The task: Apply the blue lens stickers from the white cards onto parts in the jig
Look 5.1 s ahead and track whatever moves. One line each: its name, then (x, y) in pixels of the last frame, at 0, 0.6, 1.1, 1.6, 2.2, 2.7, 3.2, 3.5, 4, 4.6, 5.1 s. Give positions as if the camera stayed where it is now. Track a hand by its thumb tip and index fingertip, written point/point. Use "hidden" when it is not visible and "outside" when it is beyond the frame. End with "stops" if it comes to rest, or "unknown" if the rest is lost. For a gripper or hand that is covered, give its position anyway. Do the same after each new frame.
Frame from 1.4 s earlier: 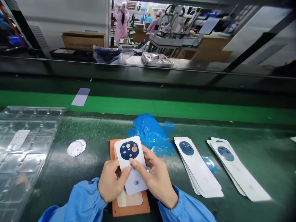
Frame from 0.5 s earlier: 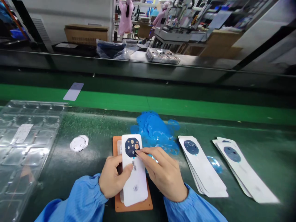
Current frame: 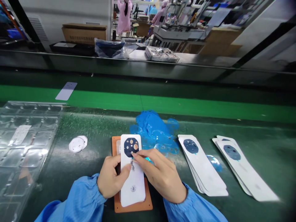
white phone back cover: (132, 170) (132, 171) (132, 171) (132, 172) (134, 174) (134, 176) (132, 174) (131, 172) (131, 165) (148, 179) (133, 173)
round blue film: (131, 147) (130, 147) (129, 147) (129, 147) (131, 150) (130, 150) (128, 151) (128, 149) (160, 141) hidden hidden
left hand: (131, 164)/(131, 170) (132, 162)/(130, 168) (131, 163)/(131, 168) (132, 164)/(132, 168) (134, 166)/(132, 169) (134, 168)/(132, 171) (132, 167)/(129, 171) (132, 165)/(131, 167) (135, 162)/(133, 162) (145, 176)/(139, 179) (114, 145)/(117, 140)
right hand: (142, 160)/(133, 155) (139, 161)/(132, 154) (140, 158)/(132, 149) (138, 158)/(132, 150) (141, 158)/(133, 151) (140, 160)/(133, 153) (138, 164)/(131, 154) (137, 163)/(131, 155) (171, 138)/(164, 135) (145, 187)/(143, 170) (142, 178)/(129, 166)

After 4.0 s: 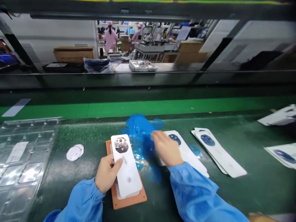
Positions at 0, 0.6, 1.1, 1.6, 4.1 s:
white phone back cover: (126, 165) (134, 175) (121, 169) (124, 163) (95, 101)
round camera lens plate: (74, 154) (74, 154) (74, 154) (74, 154) (117, 149)
left hand: (127, 159)/(127, 162) (135, 168)/(132, 175) (109, 149)/(111, 144) (113, 152)/(115, 145) (120, 141)/(123, 141)
right hand: (157, 136)/(151, 135) (137, 180)/(132, 164) (135, 173)/(124, 165) (134, 170)/(123, 164) unknown

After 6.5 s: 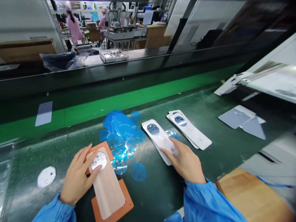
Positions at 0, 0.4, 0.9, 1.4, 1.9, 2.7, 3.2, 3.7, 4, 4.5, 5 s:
white phone back cover: (160, 138) (159, 142) (160, 140) (107, 170) (86, 190) (83, 178) (88, 172) (91, 177) (90, 179) (90, 182) (91, 183)
round camera lens plate: (99, 162) (100, 163) (99, 164) (91, 163) hidden hidden hidden hidden hidden hidden hidden
round blue film: (153, 129) (152, 132) (153, 131) (102, 155) (88, 170) (82, 163) (83, 155) (85, 158) stops
left hand: (97, 165)/(97, 152) (101, 167)/(100, 155) (100, 168)/(100, 155) (105, 178)/(106, 169) (106, 181)/(111, 187) (96, 173)/(102, 176) (93, 170)/(98, 173) (97, 173)/(102, 177) (98, 173)/(101, 180) (98, 172)/(100, 181) (99, 170)/(97, 182)
right hand: (162, 148)/(168, 138) (163, 152)/(169, 140) (166, 144)/(174, 135) (131, 159)/(129, 156) (99, 174)/(100, 160) (92, 167)/(90, 158) (103, 151)/(95, 148) (99, 164)/(96, 163) (98, 165)/(95, 162) (98, 169)/(96, 164) (98, 170)/(97, 168)

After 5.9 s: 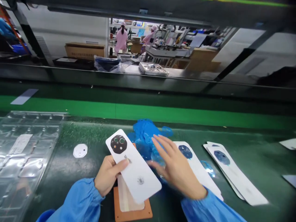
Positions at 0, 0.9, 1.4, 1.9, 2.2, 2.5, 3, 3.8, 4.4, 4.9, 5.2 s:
white phone back cover: (132, 166) (135, 174) (133, 174) (135, 175) (133, 179) (129, 182) (105, 186) (118, 118) (122, 105) stops
round camera lens plate: (80, 150) (80, 150) (80, 150) (80, 150) (80, 150) (80, 150) (80, 150) (80, 150) (82, 153) (116, 156) (129, 159)
left hand: (130, 161)/(134, 161) (115, 147)/(118, 147) (116, 149)/(120, 148) (125, 162)/(125, 153) (126, 164)/(127, 152) (126, 164)/(127, 152) (105, 141)/(109, 149) (97, 136)/(101, 136) (84, 159)/(76, 149) (115, 148)/(113, 147) (125, 153)/(120, 144)
right hand: (148, 160)/(148, 141) (143, 184)/(130, 174) (141, 184)/(129, 176) (138, 182)/(128, 175) (144, 185)/(127, 176) (146, 192)/(127, 180) (133, 195)/(115, 181) (132, 125)/(117, 119) (162, 151)/(162, 134) (141, 159)/(134, 151) (135, 157)/(128, 154)

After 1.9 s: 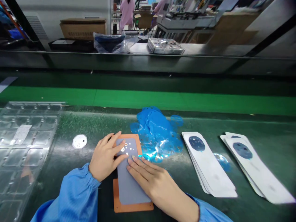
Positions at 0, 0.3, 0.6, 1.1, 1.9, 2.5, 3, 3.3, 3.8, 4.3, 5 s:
white phone back cover: (133, 171) (131, 174) (126, 179) (91, 192) (114, 107) (120, 90) stops
white phone back cover: (209, 162) (209, 162) (209, 162) (209, 162) (209, 162) (209, 162) (209, 162) (209, 162) (209, 162) (209, 162) (202, 146)
round camera lens plate: (80, 141) (80, 141) (80, 141) (80, 141) (80, 141) (81, 143) (114, 147) (129, 151) (125, 148) (126, 147) (120, 141)
round blue film: (197, 143) (197, 143) (197, 143) (197, 143) (197, 143) (197, 143) (197, 143) (197, 143) (197, 143) (197, 143) (193, 132)
left hand: (124, 152)/(125, 143) (126, 155)/(127, 142) (126, 155)/(128, 143) (101, 133)/(107, 141) (92, 128)/(98, 127) (83, 149)/(75, 139) (113, 139)/(111, 138) (124, 144)/(119, 135) (123, 150)/(125, 141) (124, 152)/(122, 141) (119, 147)/(126, 143)
right hand: (137, 175)/(128, 167) (144, 177)/(126, 167) (146, 184)/(126, 171) (131, 192)/(112, 176) (133, 113)/(116, 107) (167, 143)/(169, 124) (142, 152)/(134, 143) (134, 150)/(127, 146) (135, 157)/(126, 153) (175, 153)/(170, 146) (193, 151)/(208, 143)

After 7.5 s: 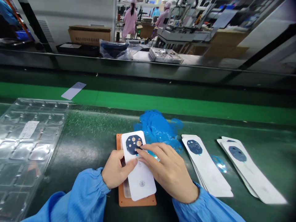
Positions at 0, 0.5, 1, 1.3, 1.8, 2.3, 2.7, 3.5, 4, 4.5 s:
white phone back cover: (138, 166) (138, 167) (138, 166) (138, 166) (138, 165) (141, 160) (143, 163) (143, 163) (138, 154) (150, 165)
round blue film: (134, 145) (133, 143) (133, 144) (132, 143) (132, 143) (138, 139) (139, 140) (139, 141) (163, 145) hidden
left hand: (138, 160)/(138, 162) (139, 160)/(135, 164) (138, 158)/(135, 163) (140, 161)/(135, 164) (140, 159)/(136, 161) (141, 159)/(136, 166) (144, 162)/(140, 166) (144, 162)/(137, 166) (136, 151)/(133, 154) (146, 163)/(141, 168)
right hand: (144, 157)/(138, 151) (143, 158)/(136, 150) (142, 157)/(135, 150) (141, 155)/(136, 149) (139, 156)/(134, 149) (149, 146)/(142, 142) (144, 153)/(140, 145) (143, 151)/(139, 146) (169, 139)/(164, 136) (136, 178)/(138, 154)

